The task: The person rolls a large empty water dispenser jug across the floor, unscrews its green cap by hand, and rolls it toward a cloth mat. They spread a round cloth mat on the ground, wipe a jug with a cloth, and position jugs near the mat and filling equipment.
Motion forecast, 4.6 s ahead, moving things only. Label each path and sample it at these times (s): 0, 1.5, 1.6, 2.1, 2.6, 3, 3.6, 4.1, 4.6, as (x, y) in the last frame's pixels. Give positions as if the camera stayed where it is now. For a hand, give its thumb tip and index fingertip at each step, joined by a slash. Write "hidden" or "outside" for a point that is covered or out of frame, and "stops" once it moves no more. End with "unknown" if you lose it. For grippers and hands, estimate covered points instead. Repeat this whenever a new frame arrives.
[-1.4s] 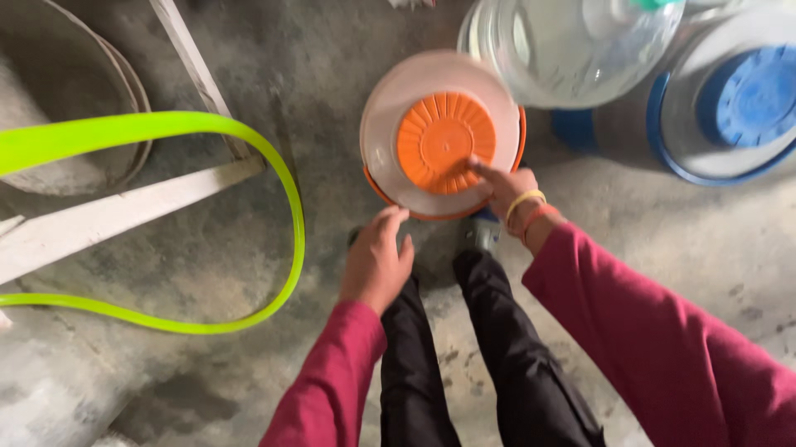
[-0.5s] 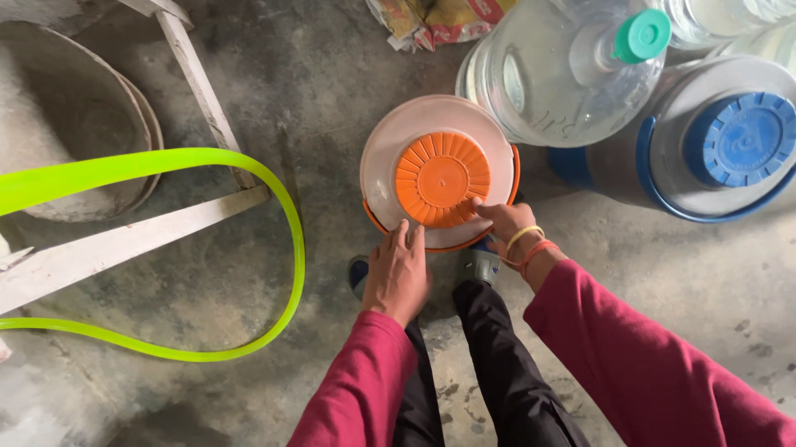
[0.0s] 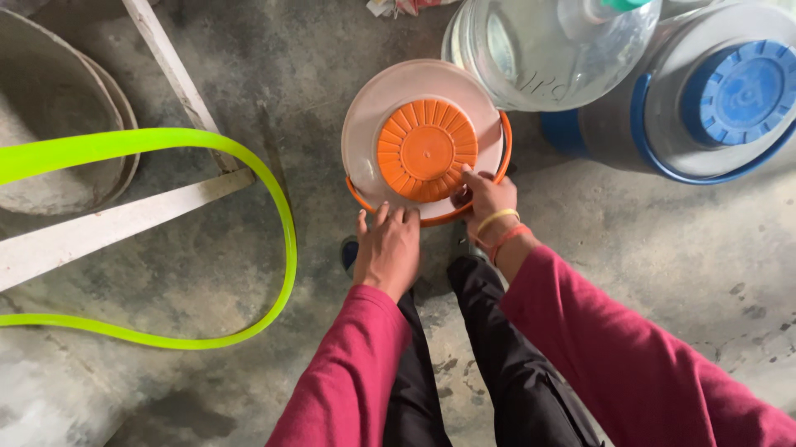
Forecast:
white and orange insulated water cooler: (427, 144) (325, 193) (320, 191) (316, 163) (302, 169) stops
large clear water jug with green cap: (547, 47) (547, 47) (547, 47) (547, 47) (547, 47) (547, 47) (544, 27) (544, 54) (509, 120)
left hand: (409, 239)/(411, 214) (384, 278)/(367, 262) (380, 271)/(362, 248) (315, 214)/(315, 219) (311, 252)/(297, 250) (414, 224)/(398, 206) (456, 226)/(447, 215) (476, 238)/(467, 228) (448, 214)/(441, 205)
right hand: (466, 164)/(473, 170) (327, 253)/(332, 210) (330, 256)/(330, 210) (333, 238)/(343, 195) (507, 200)/(520, 182) (565, 71)/(673, 3) outside (532, 71)/(557, 43) (487, 182)/(489, 189)

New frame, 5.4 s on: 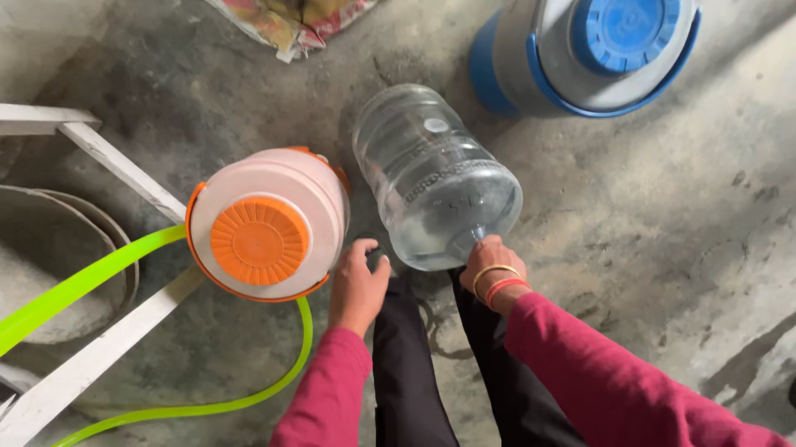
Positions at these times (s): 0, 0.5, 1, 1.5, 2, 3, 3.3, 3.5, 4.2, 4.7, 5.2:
large clear water jug with green cap: (437, 178) (433, 188) (450, 190) (466, 208) (498, 230) (543, 259) (549, 265) (541, 271) (586, 307) (626, 312) (643, 304)
left hand: (386, 260)/(372, 245) (360, 255)/(348, 240) (359, 260)/(350, 243) (394, 281)/(387, 269) (452, 303)/(448, 273) (482, 319)/(475, 300) (499, 305)/(493, 286) (500, 314)/(493, 294) (538, 326)/(529, 305) (552, 350)/(544, 329) (579, 352)/(571, 331)
right hand: (472, 270)/(488, 256) (440, 294)/(466, 277) (410, 246)/(410, 254) (436, 296)/(454, 294) (466, 301)/(459, 301) (505, 330)/(499, 332) (532, 350)/(549, 348) (517, 364)/(528, 361) (562, 348)/(558, 354) (631, 336)/(643, 338) (646, 317)/(668, 313)

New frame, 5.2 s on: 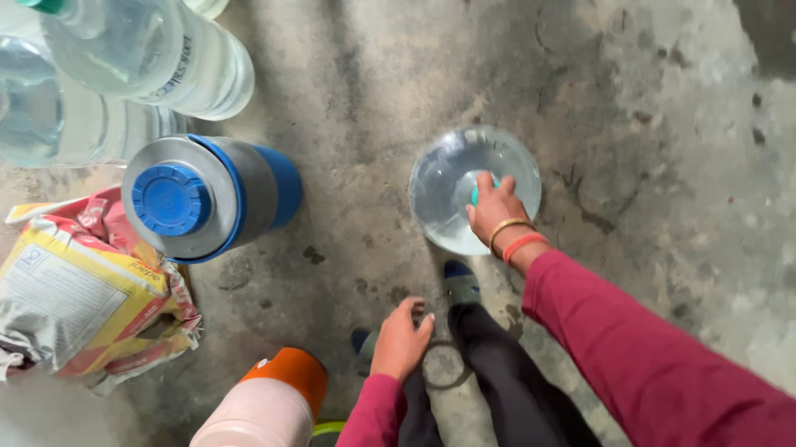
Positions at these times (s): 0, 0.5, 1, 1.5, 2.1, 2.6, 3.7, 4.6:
large clear water jug with green cap: (475, 190) (472, 193) (472, 194) (475, 198) (480, 215) (507, 224) (556, 173) (550, 180)
left hand: (431, 314)/(421, 300) (441, 298)/(432, 285) (392, 270)/(386, 258) (418, 270)/(411, 259) (465, 294)/(457, 281) (467, 281)/(460, 268) (489, 289)/(480, 274) (456, 239)/(449, 228)
right hand: (467, 212)/(481, 183) (479, 217)/(484, 194) (491, 214)/(503, 196) (475, 209)/(480, 202) (474, 241)/(486, 217) (509, 290)/(540, 261) (552, 179)/(552, 180) (575, 196)/(576, 196)

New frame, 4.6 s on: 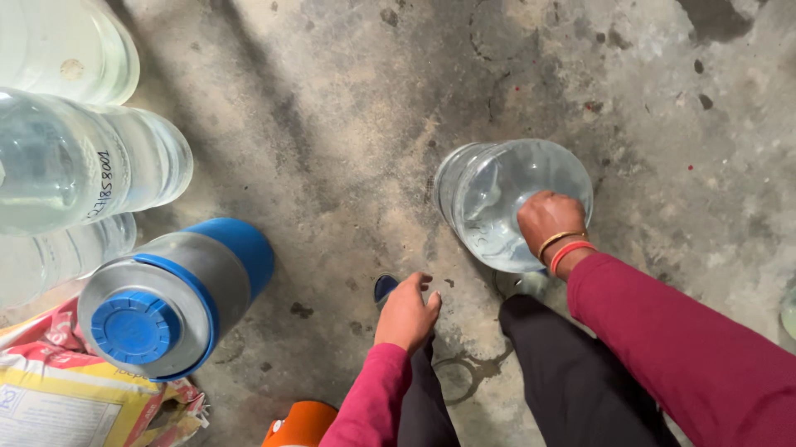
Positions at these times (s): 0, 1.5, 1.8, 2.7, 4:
large clear water jug with green cap: (514, 204) (534, 173) (543, 146) (540, 94) (519, 69)
left hand: (435, 293)/(426, 279) (544, 245)/(528, 234) (485, 250)/(468, 240) (508, 225)/(489, 211) (484, 193)/(467, 184)
right hand: (542, 216)/(542, 215) (589, 201)/(586, 173) (610, 167)/(616, 169) (614, 94)/(619, 85) (555, 65)/(553, 56)

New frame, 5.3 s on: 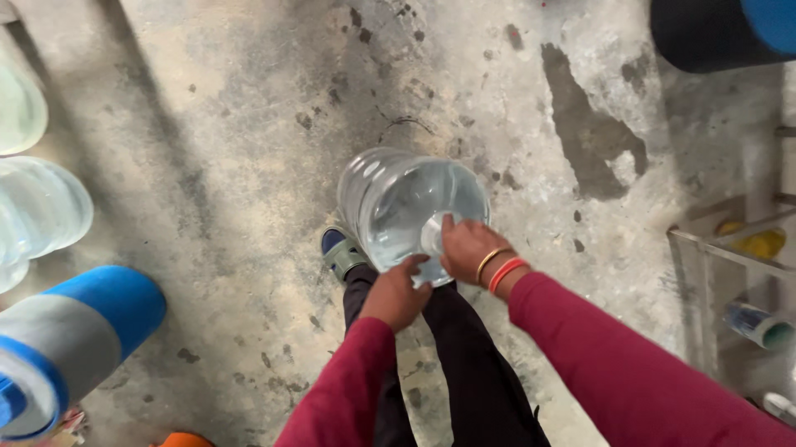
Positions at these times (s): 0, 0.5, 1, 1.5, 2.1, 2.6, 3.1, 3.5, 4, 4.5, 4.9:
large clear water jug with green cap: (414, 215) (428, 155) (392, 137) (375, 125) (385, 130) (381, 142) (405, 118) (419, 36) outside outside outside
left hand: (427, 285)/(423, 258) (353, 278)/(350, 265) (332, 280)/(327, 265) (320, 294)/(314, 282) (319, 295)/(315, 282) (371, 242)/(361, 231) (428, 223)/(417, 212) (417, 227)/(406, 215) (395, 232)/(382, 219) (489, 177)/(468, 141) (647, 70)/outside
right hand: (446, 254)/(453, 216) (478, 186)/(497, 142) (381, 154)/(392, 141) (395, 133)/(393, 128) (397, 130)/(401, 128) (371, 150)/(372, 117) (434, 115)/(442, 98) (441, 36)/(469, 33) outside (553, 213)/(548, 180) (647, 111)/(641, 78)

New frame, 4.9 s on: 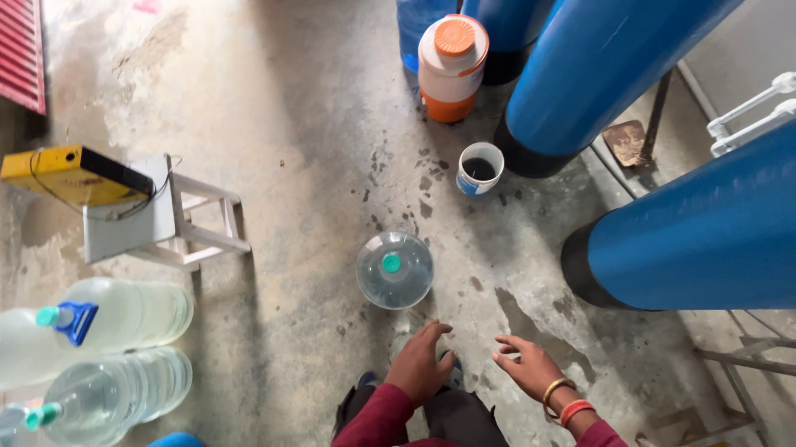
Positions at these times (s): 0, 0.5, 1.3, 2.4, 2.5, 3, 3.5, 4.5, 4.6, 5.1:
small white bucket with blue label: (480, 169) (480, 169) (480, 169) (480, 169) (480, 169) (480, 169) (485, 176) (480, 151) (480, 152) (481, 123)
left hand: (452, 354)/(447, 328) (424, 300)/(421, 278) (510, 234)/(502, 214) (485, 176)/(475, 169) (482, 177)/(473, 171) (472, 192)/(459, 189) (476, 203)/(466, 201) (478, 188)/(472, 186) (478, 190)/(471, 190) (478, 163)/(471, 163)
right hand: (494, 357)/(497, 338) (446, 327)/(449, 309) (550, 263)/(547, 256) (546, 194)/(544, 195) (539, 191)/(539, 194) (510, 200)/(520, 196) (501, 177)/(503, 168) (516, 149)/(497, 164) (516, 148)/(498, 164) (521, 117)/(499, 139)

